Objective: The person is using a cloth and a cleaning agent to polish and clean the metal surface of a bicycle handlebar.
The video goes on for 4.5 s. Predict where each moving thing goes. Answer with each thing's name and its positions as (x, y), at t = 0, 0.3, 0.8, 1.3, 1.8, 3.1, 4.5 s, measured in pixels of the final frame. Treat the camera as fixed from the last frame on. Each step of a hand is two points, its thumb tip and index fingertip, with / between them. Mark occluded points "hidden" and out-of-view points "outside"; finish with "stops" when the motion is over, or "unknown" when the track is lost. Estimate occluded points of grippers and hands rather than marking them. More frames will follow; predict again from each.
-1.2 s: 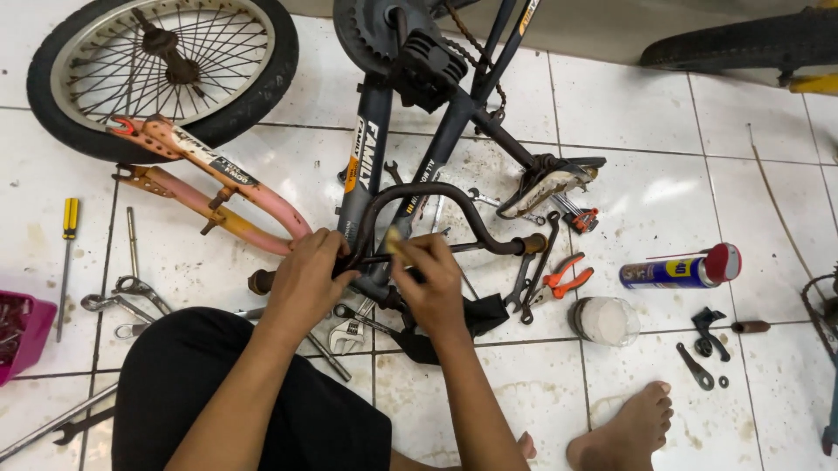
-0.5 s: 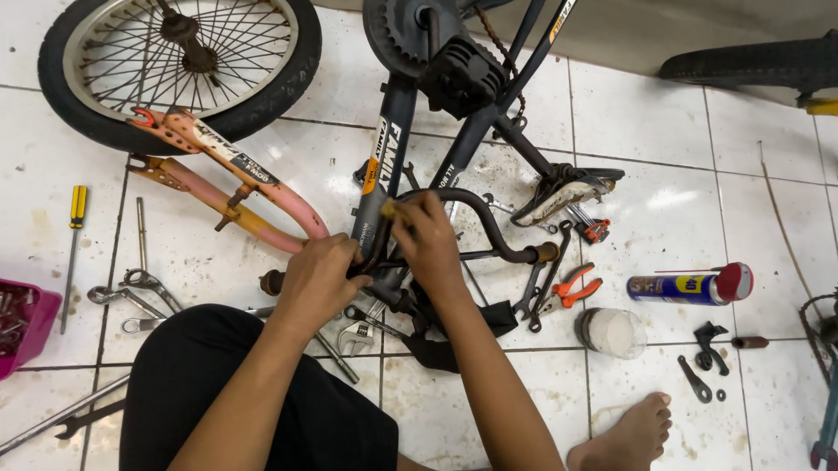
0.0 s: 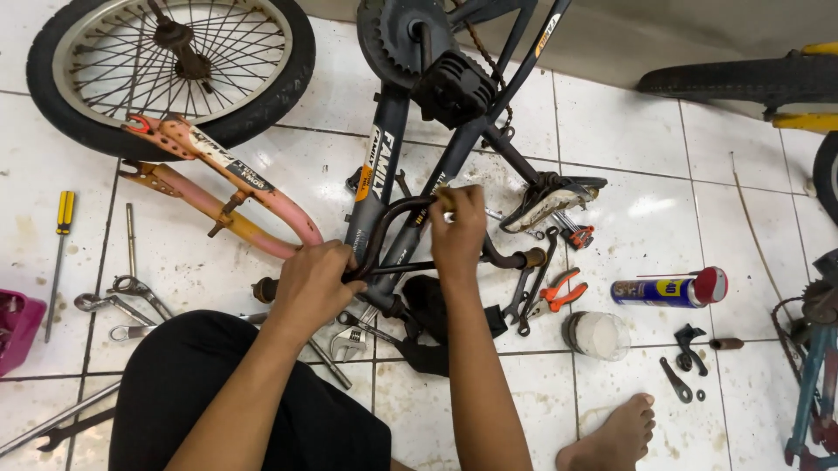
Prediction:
small yellow cleaning cloth: (445, 199) (402, 199) (404, 198) (435, 198) (439, 197) (459, 205) (491, 236)
right hand: (438, 202)/(438, 194) (399, 207)/(394, 196) (401, 206)/(395, 195) (430, 201)/(428, 190) (433, 201)/(431, 192) (458, 206)/(460, 198) (487, 235)/(490, 229)

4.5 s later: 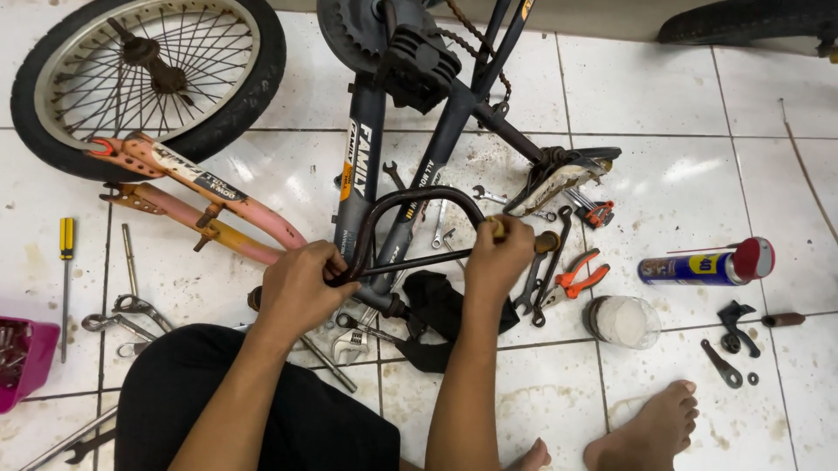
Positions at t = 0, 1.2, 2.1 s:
small yellow cleaning cloth: (495, 228) (512, 252) (527, 255)
right hand: (491, 228)/(494, 221) (506, 251)/(506, 243) (520, 255)/(523, 248)

